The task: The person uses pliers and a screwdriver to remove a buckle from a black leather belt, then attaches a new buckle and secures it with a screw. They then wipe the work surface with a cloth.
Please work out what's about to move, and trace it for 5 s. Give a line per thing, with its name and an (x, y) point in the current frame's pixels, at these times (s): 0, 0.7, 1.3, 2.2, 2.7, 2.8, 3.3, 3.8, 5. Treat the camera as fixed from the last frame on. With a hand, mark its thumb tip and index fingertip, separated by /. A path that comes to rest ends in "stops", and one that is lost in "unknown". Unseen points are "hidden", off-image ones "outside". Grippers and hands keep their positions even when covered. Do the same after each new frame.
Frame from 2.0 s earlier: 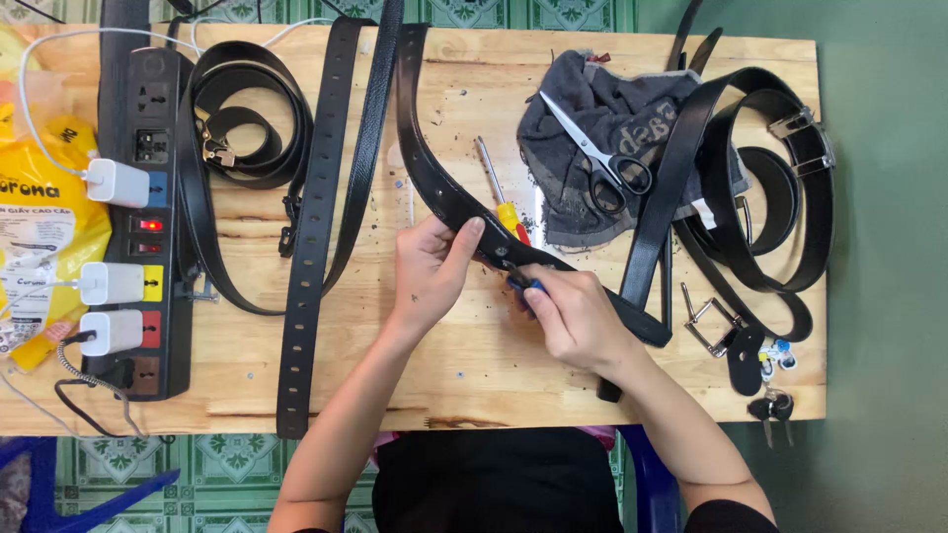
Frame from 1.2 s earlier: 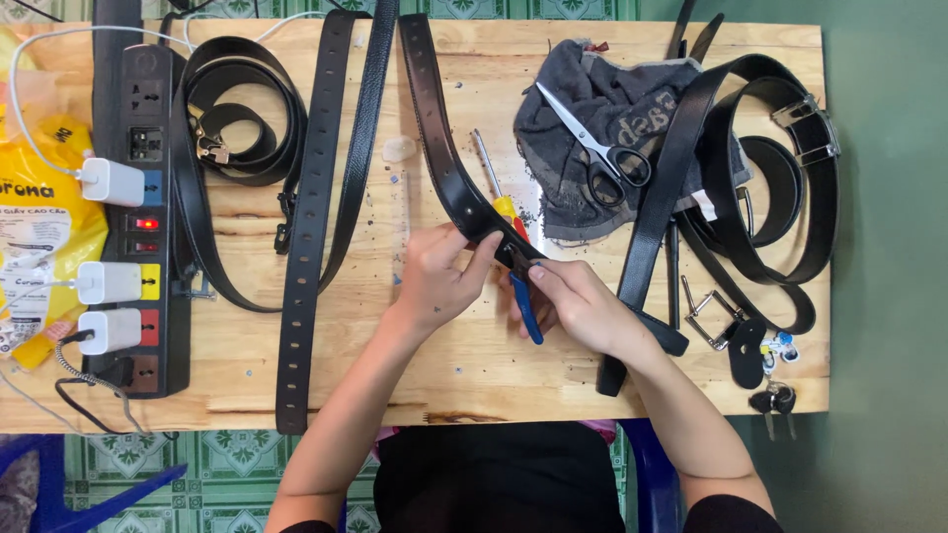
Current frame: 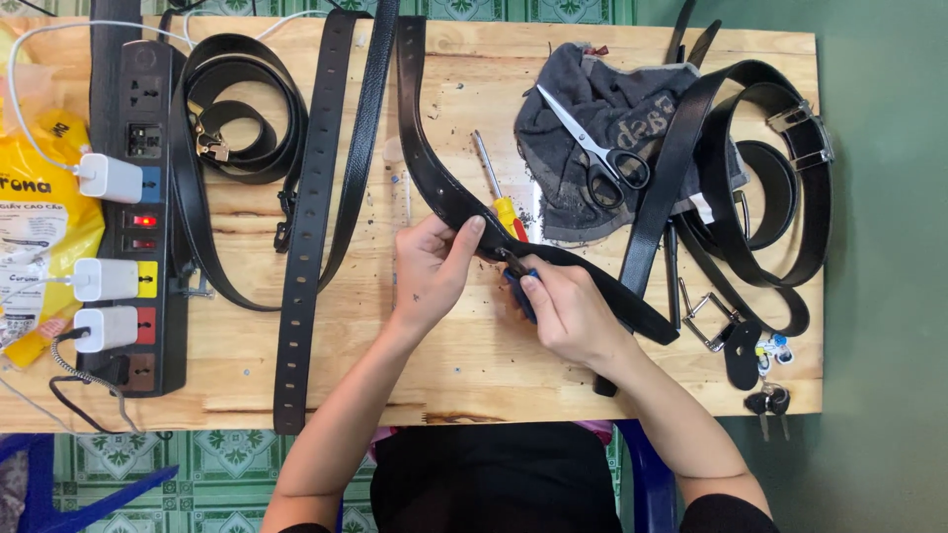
black leather belt strap: (486, 235) (495, 246) (485, 247) (494, 238) (496, 242) (500, 242) (496, 233) (495, 233) (441, 223)
blue-handled pliers: (521, 286) (532, 307) (518, 305) (572, 229) stops
black-handled scissors: (594, 150) (594, 150) (594, 150) (594, 150) (594, 150) (595, 155) (593, 158) (597, 158) (537, 229)
left hand: (470, 220)/(484, 235) (493, 230)/(495, 252) (487, 221)/(493, 237) (497, 241)/(495, 192) (499, 256)/(493, 191) (501, 252)/(497, 193) (498, 240)/(484, 181) (498, 242)/(475, 168) (458, 212)/(457, 192)
right hand: (529, 271)/(517, 295) (531, 276)/(521, 319) (521, 284)/(514, 329) (559, 217)/(583, 195) (612, 189)/(615, 174) (611, 191)/(614, 176) (608, 193)/(613, 176) (611, 193)/(619, 172) (565, 276)/(591, 264)

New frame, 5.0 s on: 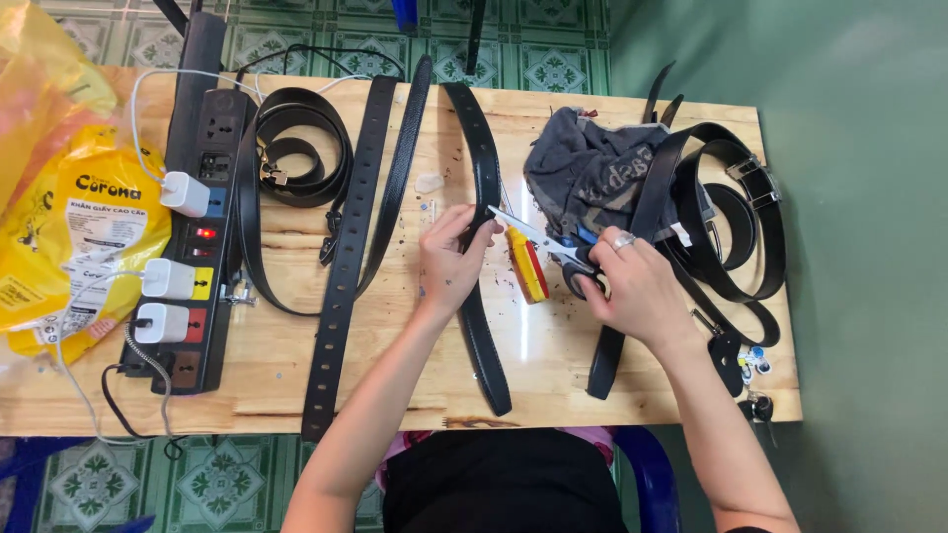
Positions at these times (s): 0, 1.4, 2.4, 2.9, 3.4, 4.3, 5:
black-handled scissors: (550, 244) (540, 252) (533, 248) (529, 249) (524, 245) (523, 243) (530, 260)
left hand: (491, 221)/(492, 204) (481, 227)/(478, 199) (476, 227)/(477, 199) (473, 226)/(472, 198) (466, 225)/(468, 200) (470, 226)/(473, 200) (487, 235)/(488, 203)
right hand: (577, 276)/(599, 265) (555, 253)/(556, 284) (531, 280)/(558, 274) (531, 272)/(558, 271) (528, 244)/(543, 278) (517, 263)/(550, 265) (551, 286)/(568, 287)

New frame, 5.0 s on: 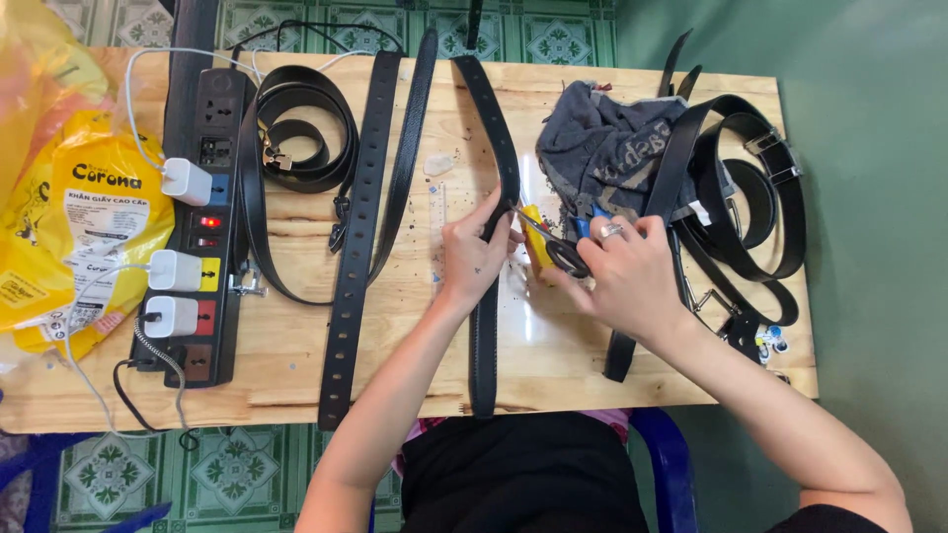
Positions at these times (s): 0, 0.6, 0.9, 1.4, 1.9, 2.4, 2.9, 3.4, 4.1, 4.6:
black leather belt strap: (499, 215) (489, 215) (487, 212) (492, 209) (528, 219) (554, 220) (547, 227) (523, 237) (502, 303) (497, 300)
black-handled scissors: (551, 240) (657, 221) (621, 212) (589, 209) (566, 205) stops
left hand: (508, 215)/(508, 180) (500, 201)/(499, 183) (503, 198)/(495, 184) (504, 197)/(496, 180) (537, 224)/(533, 211) (543, 236)/(544, 224) (544, 236)/(547, 219) (540, 248)/(536, 253) (372, 507)/(370, 510) (293, 510)/(299, 515)
right hand: (576, 266)/(593, 267) (677, 253)/(660, 289) (628, 239)/(646, 242) (603, 259)/(621, 219) (557, 222)/(559, 200) (567, 217)/(567, 216) (596, 201)/(592, 212) (594, 211)/(588, 223) (669, 23)/(645, 23) (753, 12)/(698, 22)

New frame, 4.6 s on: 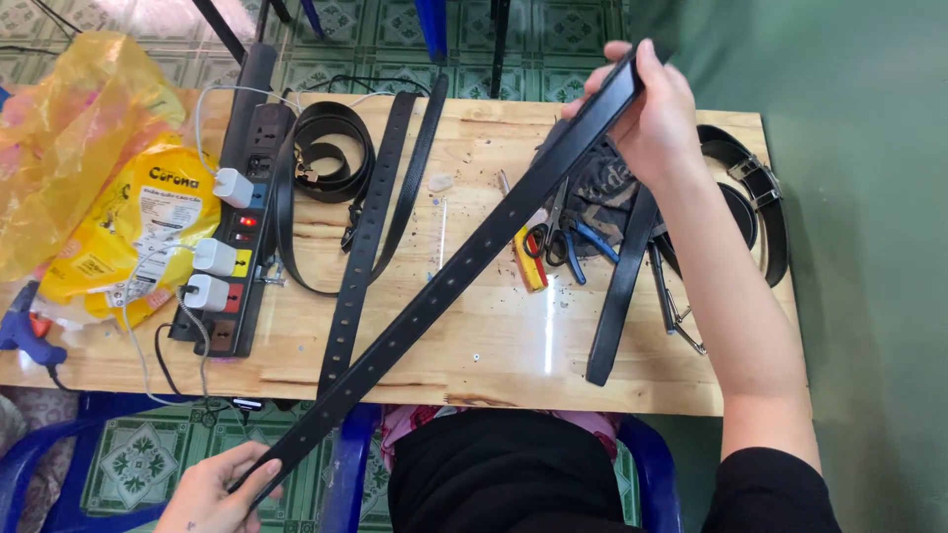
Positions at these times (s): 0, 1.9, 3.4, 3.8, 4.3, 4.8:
black leather belt strap: (456, 275) (491, 382) (448, 355) (445, 346) (442, 341) (436, 345)
silver pin buckle: (689, 329) (689, 329) (689, 329) (698, 306) (696, 261) (530, 229)
left hand: (279, 462)/(284, 469) (278, 429)/(269, 440) (494, 208)/(494, 200) (478, 196)/(483, 192) (497, 201)/(497, 177) (511, 216)/(511, 205)
right hand: (645, 41)/(608, 50) (704, 128)/(696, 111) (702, 326)/(710, 323) (706, 308)/(708, 312) (728, 248)/(722, 238) (544, 198)/(534, 188)

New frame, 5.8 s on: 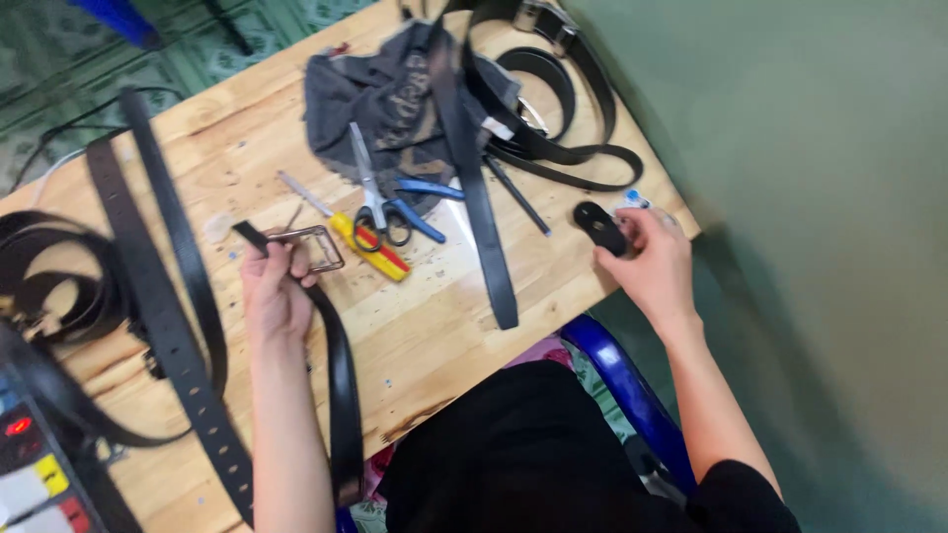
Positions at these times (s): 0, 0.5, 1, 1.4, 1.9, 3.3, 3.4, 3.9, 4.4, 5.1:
black leather belt strap: (347, 429) (330, 433) (317, 432) (326, 425) (323, 428) (324, 428) (324, 428) (328, 425) stops
silver pin buckle: (308, 252) (299, 252) (310, 260) (320, 250) (330, 247) (329, 247) (329, 246) (327, 235) (338, 237) (311, 252)
small black leather tab: (600, 228) (388, 232) (325, 223) (335, 203) (336, 218) (327, 216) (326, 218) (316, 242) (305, 247) (286, 252)
left hand: (277, 242)/(281, 240) (265, 254)/(269, 253) (262, 261)/(273, 252) (267, 245)/(279, 241) (279, 242)/(289, 237) (286, 244)/(286, 241) (287, 242)/(287, 239) (292, 239)/(290, 240) (305, 237)/(295, 222) (288, 237)/(285, 227)
right hand: (595, 252)/(617, 215) (381, 219)/(360, 217) (321, 215)/(319, 208) (338, 201)/(350, 187) (330, 236)/(334, 209) (330, 233)/(323, 183) (328, 235)/(321, 183) (310, 242)/(308, 240) (315, 240)/(287, 239) (297, 269)/(279, 248)

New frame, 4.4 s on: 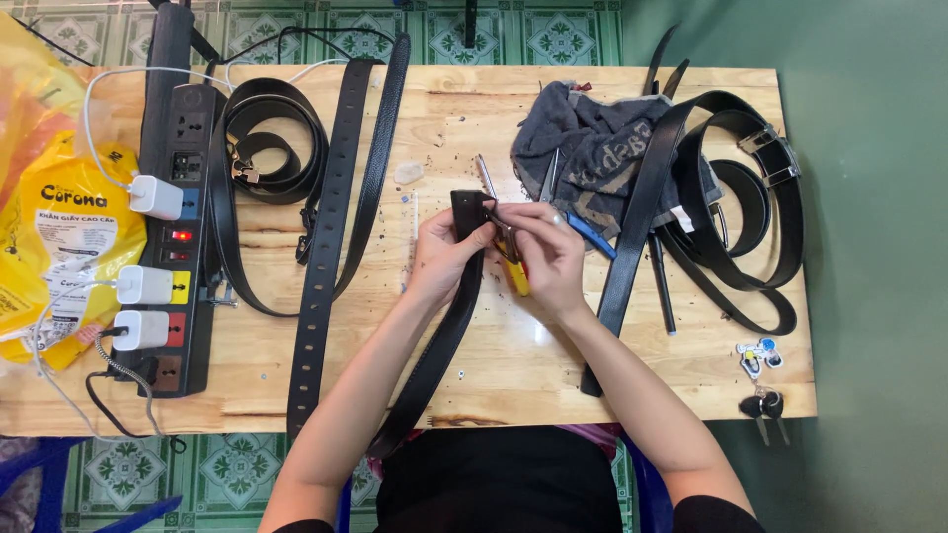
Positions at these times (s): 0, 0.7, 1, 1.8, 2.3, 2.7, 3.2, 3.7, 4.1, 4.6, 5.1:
black leather belt strap: (421, 385) (421, 381) (423, 382) (425, 378) (423, 379) (421, 376) (417, 374) (416, 374) (421, 370) (435, 354) (439, 356)
silver pin buckle: (499, 232) (475, 232) (490, 219) (495, 222) (481, 219) (492, 217) (506, 210) (501, 216) (507, 237) (515, 229) (486, 233)
small black leather tab: (507, 231) (502, 228) (506, 222) (510, 223) (531, 233) (525, 215) (542, 206) (542, 208) (530, 218) (527, 222) (498, 201)
left hand: (497, 221)/(493, 205) (480, 213)/(479, 204) (498, 232)/(493, 208) (484, 213)/(488, 208) (491, 222)/(477, 206) (484, 213)/(476, 204) (484, 217)/(478, 202) (487, 230)/(474, 204) (492, 222)/(479, 179) (505, 229)/(504, 217) (491, 210)/(480, 188)
right hand: (517, 230)/(501, 218) (504, 246)/(499, 222) (503, 228)/(510, 222) (514, 226)/(531, 222) (510, 221)/(514, 218) (544, 209)/(539, 204) (558, 200)/(552, 194) (565, 201)/(574, 192) (537, 208)/(546, 186) (518, 220)/(530, 203) (754, 316)/(746, 309)

